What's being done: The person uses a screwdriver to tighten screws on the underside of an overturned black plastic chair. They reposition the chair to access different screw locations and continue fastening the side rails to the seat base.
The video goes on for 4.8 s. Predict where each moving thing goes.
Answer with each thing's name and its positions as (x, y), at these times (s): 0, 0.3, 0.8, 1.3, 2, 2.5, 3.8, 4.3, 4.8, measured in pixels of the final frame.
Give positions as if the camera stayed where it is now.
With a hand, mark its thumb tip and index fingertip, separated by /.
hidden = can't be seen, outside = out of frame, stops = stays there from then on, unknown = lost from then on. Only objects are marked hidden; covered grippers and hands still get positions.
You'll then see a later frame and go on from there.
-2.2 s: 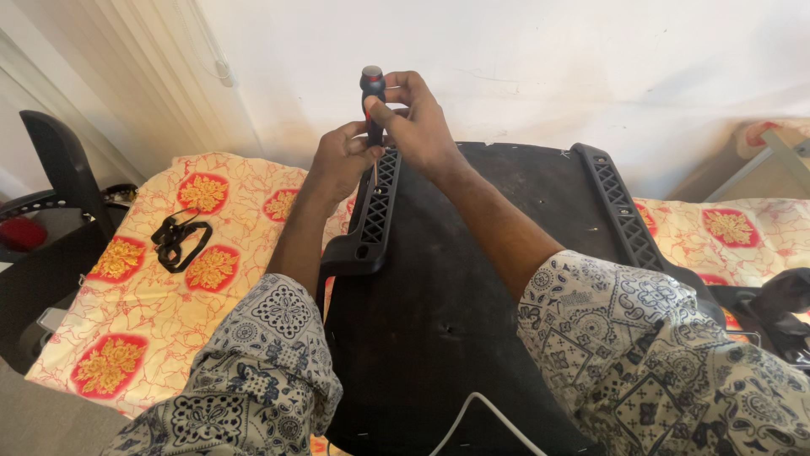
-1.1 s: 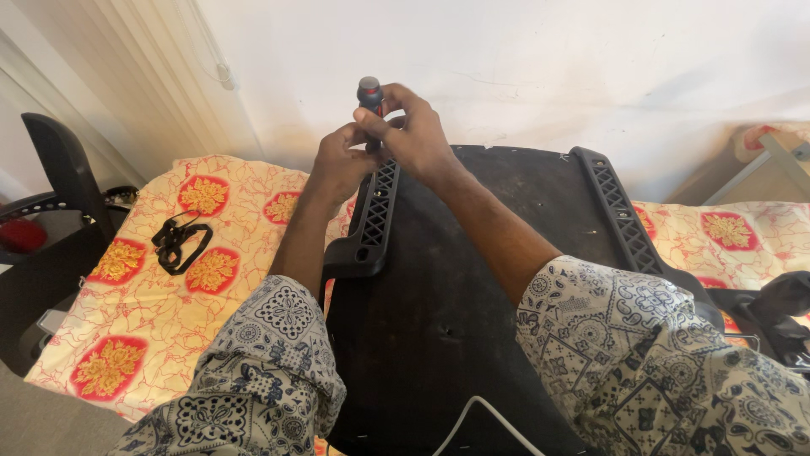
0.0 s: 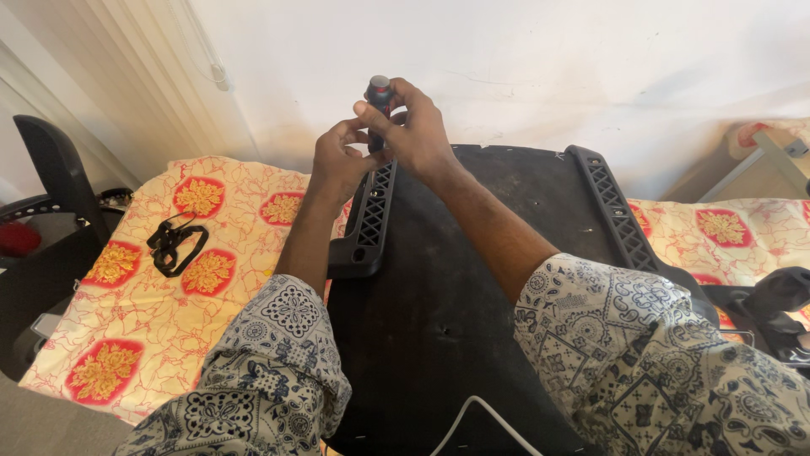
red and black screwdriver: (377, 124) (376, 122) (374, 120) (376, 120) (372, 125) (378, 125) (373, 123) (373, 121) (405, 122)
left hand: (389, 154)/(369, 125) (380, 147)/(373, 119) (382, 143)/(373, 116) (373, 146)/(364, 113) (387, 153)/(364, 121) (381, 157)/(368, 127) (380, 151)/(371, 123) (375, 146)/(369, 114) (380, 196)/(374, 186)
right hand: (360, 109)/(374, 102) (366, 100)/(380, 86) (369, 97)/(383, 87) (372, 100)/(392, 85) (363, 111)/(385, 103) (364, 106)/(386, 95) (363, 105)/(373, 95) (363, 112)/(366, 98) (393, 102)/(406, 92)

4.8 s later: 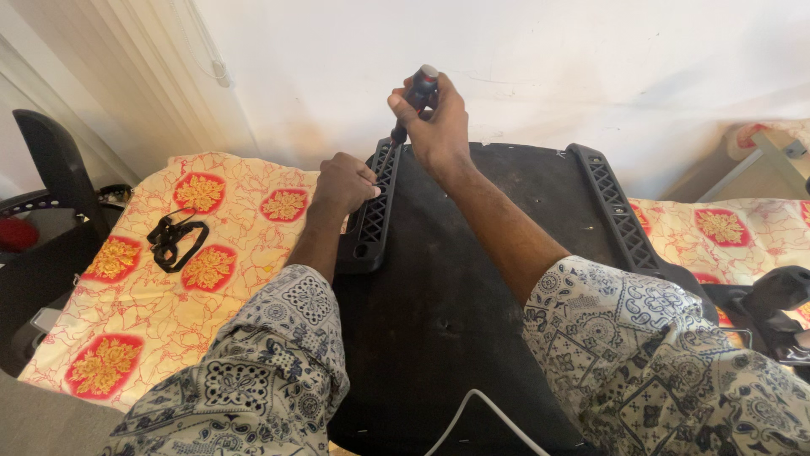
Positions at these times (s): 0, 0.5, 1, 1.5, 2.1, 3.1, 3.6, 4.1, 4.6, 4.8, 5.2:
red and black screwdriver: (406, 119) (436, 121) (445, 136) (514, 228) (654, 308) (680, 421) (689, 408) (719, 345) (705, 340) (698, 337) (686, 333)
metal screw: (378, 191) (401, 195) (425, 198) (453, 202) (587, 240) hidden hidden hidden hidden hidden hidden
left hand: (381, 193)/(374, 183) (383, 185)/(365, 168) (393, 174)/(369, 154) (451, 195)/(449, 203) (535, 207)/(525, 210) (616, 245)/(601, 210) (613, 253)/(597, 215) (565, 240)/(554, 215) (378, 227)/(333, 229) (373, 234)/(336, 234) (374, 230)/(337, 220)
right hand: (395, 99)/(408, 89) (428, 93)/(452, 81) (437, 116)/(455, 109) (452, 179)/(469, 202) (595, 252)/(597, 270) (669, 376)/(681, 383) (683, 375)/(687, 387) (714, 298)/(703, 310) (633, 234)/(607, 256) (623, 241)/(598, 265) (612, 245)/(604, 272)

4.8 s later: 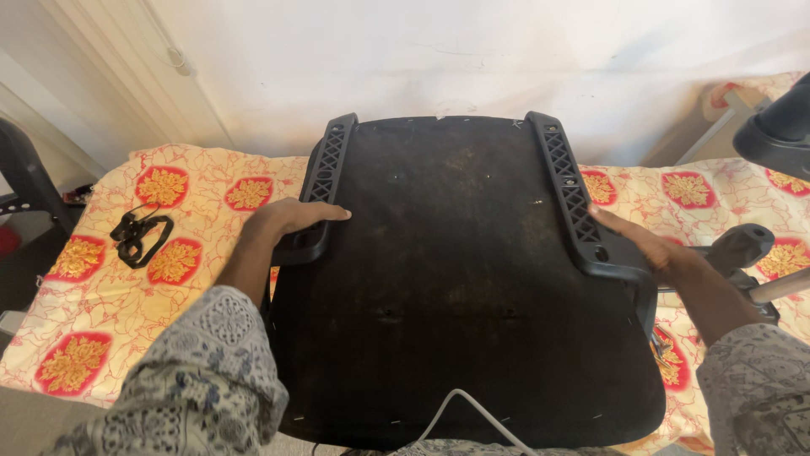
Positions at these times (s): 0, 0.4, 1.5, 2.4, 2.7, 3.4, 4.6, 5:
red and black screwdriver: (669, 299) (656, 296) (626, 384) (684, 256) (647, 262) (631, 281) (607, 396) (741, 352)
left hand: (346, 218)/(312, 221) (347, 214)/(313, 206) (377, 164)/(346, 152) (320, 281)/(258, 341) (339, 295)/(321, 293) (320, 279)/(328, 267) (306, 183)/(320, 187) (301, 214)/(316, 225)
right hand: (595, 209)/(573, 235) (583, 213)/(578, 241) (606, 269)/(586, 290) (633, 187)/(636, 208) (623, 191)/(634, 229) (621, 215)/(622, 244) (624, 313)/(612, 343) (698, 261)/(705, 296)

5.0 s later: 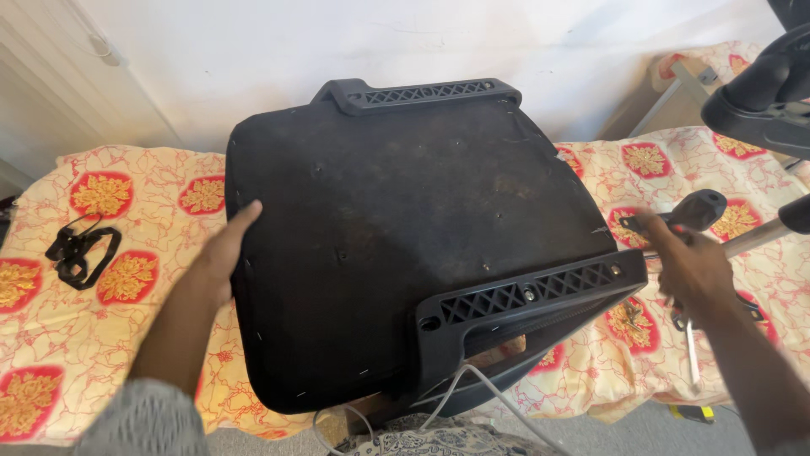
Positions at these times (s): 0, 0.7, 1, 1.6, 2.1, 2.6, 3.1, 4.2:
red and black screwdriver: (685, 304) (622, 270) (621, 276) (617, 291) (596, 310) (625, 305) (607, 236) (561, 319)
black chair seat with armrests: (411, 234) (408, 225) (406, 219) (417, 192) (419, 193) (412, 203) (423, 205) (431, 197)
left hand: (259, 204)/(277, 215) (274, 305)/(277, 286) (251, 291)/(264, 268) (232, 174)/(257, 173) (260, 169)/(274, 180) (223, 238)/(177, 274) (379, 289)/(373, 297) (291, 188)/(315, 185)
right hand: (645, 224)/(653, 256) (569, 190)/(557, 223) (568, 200)/(564, 225) (592, 246)/(579, 255) (576, 271)/(565, 282) (607, 223)/(613, 264) (590, 160)/(572, 197) (581, 244)/(574, 267)

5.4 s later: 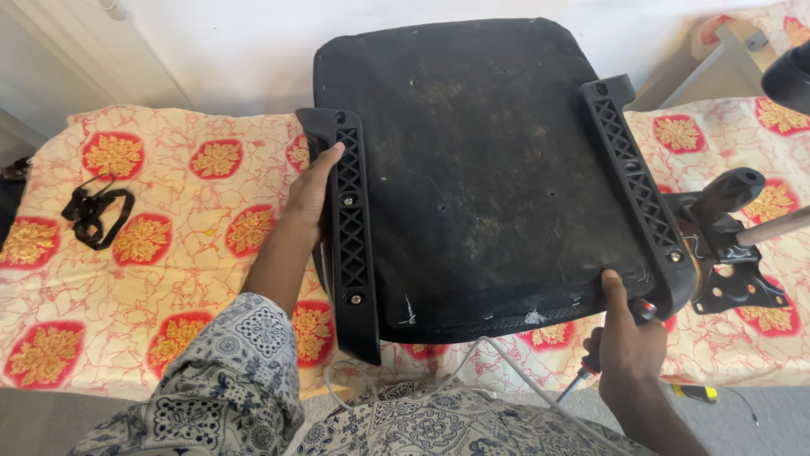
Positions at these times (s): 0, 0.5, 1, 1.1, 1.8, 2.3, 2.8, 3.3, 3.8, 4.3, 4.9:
red and black screwdriver: (597, 358) (558, 255) (494, 181) (482, 159) (388, 104) (361, 101) (358, 99) (362, 109) (388, 138) (383, 142) (395, 157)
black chair seat with armrests: (487, 184) (478, 181) (477, 171) (479, 170) stops
left hand: (337, 148)/(343, 158) (340, 145)/(320, 183) (353, 157)/(354, 177) (353, 153)/(356, 173) (332, 154)/(340, 180) (325, 123)/(328, 92) (365, 110)/(358, 75) (352, 108)/(355, 48) (326, 155)/(354, 193) (337, 139)/(366, 166) (337, 138)/(376, 176)
right hand: (607, 278)/(612, 300) (545, 231)/(545, 241) (476, 158)/(472, 155) (467, 156)/(460, 146) (379, 122)/(390, 89) (354, 133)/(360, 105) (350, 136)/(356, 101) (359, 144)/(348, 117) (391, 159)/(395, 126) (386, 141)/(403, 142) (390, 162)/(412, 168)

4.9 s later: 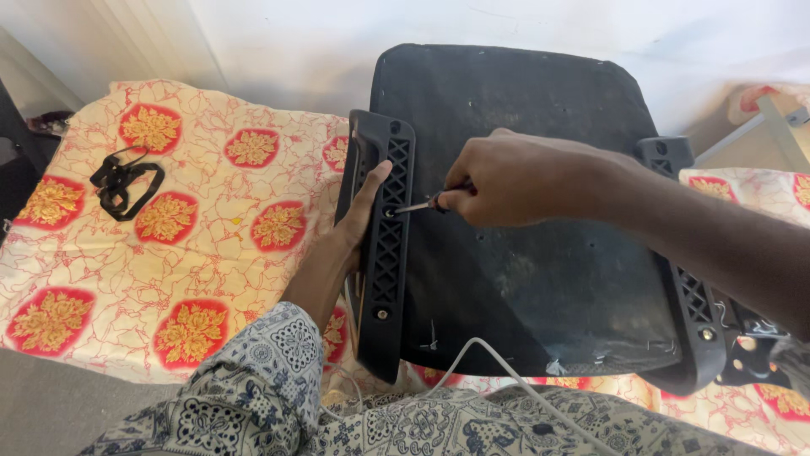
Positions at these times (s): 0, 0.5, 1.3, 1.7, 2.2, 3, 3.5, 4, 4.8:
red and black screwdriver: (449, 198) (447, 186) (439, 179) (447, 170) (451, 164) (439, 181) (440, 195) (453, 182) (429, 179)
left hand: (385, 162)/(413, 203) (385, 166)/(409, 194) (388, 167)/(396, 196) (391, 167)/(420, 201) (392, 168)/(419, 202) (388, 164)/(413, 201) (390, 169)/(400, 191) (395, 169)/(399, 201) (392, 165)/(417, 201)
right hand: (445, 203)/(462, 209) (438, 185)/(454, 187) (467, 174)/(456, 188) (435, 186)/(445, 150) (480, 160)/(449, 162) (443, 191)/(469, 199) (453, 199)/(437, 196) (437, 166)/(490, 190) (447, 168)/(444, 180)

